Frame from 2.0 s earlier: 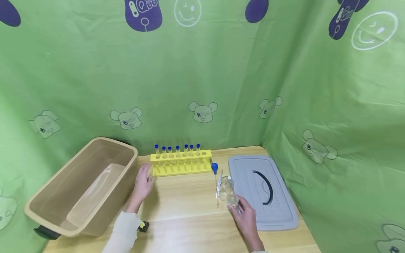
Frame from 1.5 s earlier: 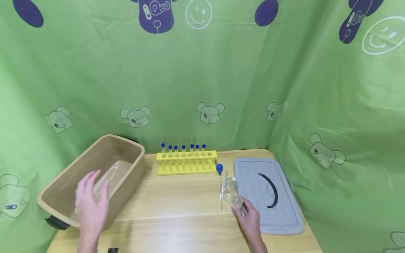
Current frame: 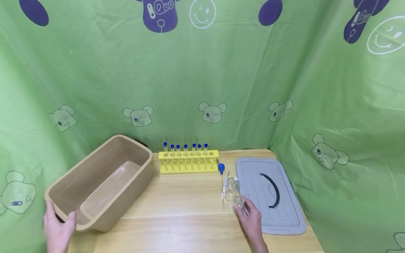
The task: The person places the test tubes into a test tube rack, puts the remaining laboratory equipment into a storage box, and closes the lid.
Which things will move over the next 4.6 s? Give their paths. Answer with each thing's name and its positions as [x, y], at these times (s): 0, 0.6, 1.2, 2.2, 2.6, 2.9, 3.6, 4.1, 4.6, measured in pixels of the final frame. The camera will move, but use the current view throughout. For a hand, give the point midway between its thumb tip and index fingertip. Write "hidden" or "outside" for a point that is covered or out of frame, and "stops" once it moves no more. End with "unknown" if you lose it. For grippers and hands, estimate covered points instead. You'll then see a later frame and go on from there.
tan plastic storage box: [101, 183] [117, 195] [133, 202] [164, 196] [171, 193] [173, 191] stops
clear wide-mouth glass bottle: [238, 201] [238, 201] [238, 200] [245, 191] [242, 183] [236, 173] [189, 157] [164, 164] [155, 177]
left hand: [73, 204] [81, 206] [98, 206] [131, 191] [138, 185] [140, 182] [143, 180] stops
right hand: [247, 200] [247, 200] [247, 199] [252, 187] [250, 180] [243, 170] [198, 155] [172, 165] [164, 178]

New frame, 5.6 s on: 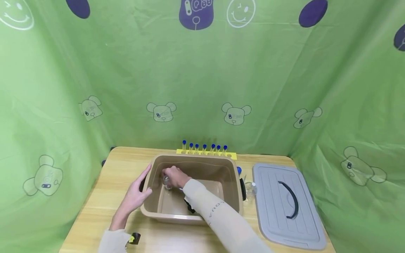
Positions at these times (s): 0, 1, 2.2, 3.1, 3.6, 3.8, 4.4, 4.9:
round glass alcohol lamp with white top: [251, 189] [251, 189] [251, 189] [251, 188] [251, 188] [251, 188] [252, 187] [255, 179]
right hand: [177, 182] [188, 177] [260, 174] [263, 183] [261, 184] [261, 183] [264, 182] [268, 174]

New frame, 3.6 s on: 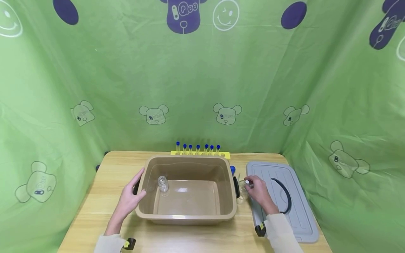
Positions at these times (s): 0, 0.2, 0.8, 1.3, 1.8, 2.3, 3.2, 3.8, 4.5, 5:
round glass alcohol lamp with white top: [244, 186] [244, 186] [245, 185] [248, 177] [246, 163] [230, 150] [186, 164] [180, 180] [177, 185] [178, 185]
right hand: [254, 182] [254, 181] [257, 179] [261, 171] [259, 156] [241, 144] [195, 160] [188, 175] [189, 179] [188, 179]

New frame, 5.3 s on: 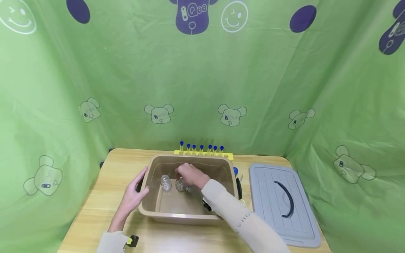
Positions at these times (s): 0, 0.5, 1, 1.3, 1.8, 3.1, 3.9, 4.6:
small clear glass beaker: [242, 202] [242, 202] [242, 202] [242, 202] [242, 202] [243, 201] [254, 198] [263, 184]
right hand: [190, 177] [195, 165] [223, 154] [238, 157] [253, 176] [250, 195] [256, 192] [267, 179]

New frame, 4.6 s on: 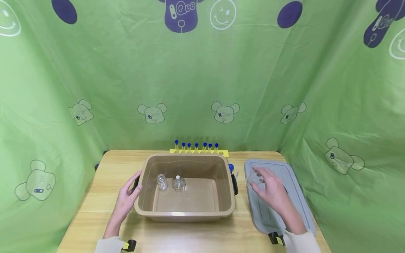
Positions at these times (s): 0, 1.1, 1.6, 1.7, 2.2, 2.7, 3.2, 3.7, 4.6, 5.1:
small clear glass beaker: [256, 179] [208, 157] [199, 164] [198, 166] [194, 172] [194, 180] [194, 183] stops
right hand: [261, 174] [216, 153] [207, 163] [205, 165] [201, 169] [200, 177] [202, 180] [202, 181] [202, 183] [205, 173]

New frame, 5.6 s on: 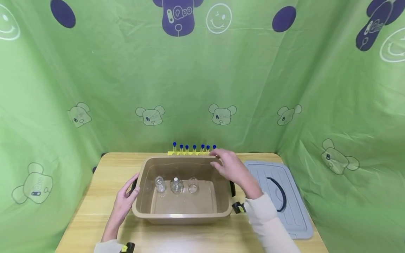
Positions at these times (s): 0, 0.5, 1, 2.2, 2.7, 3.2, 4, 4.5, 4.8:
glass dropper with blue bulb: [229, 172] [229, 172] [229, 172] [229, 172] [230, 174] [230, 175] [239, 162] [240, 150] [238, 145]
right hand: [220, 159] [246, 158] [245, 172] unknown

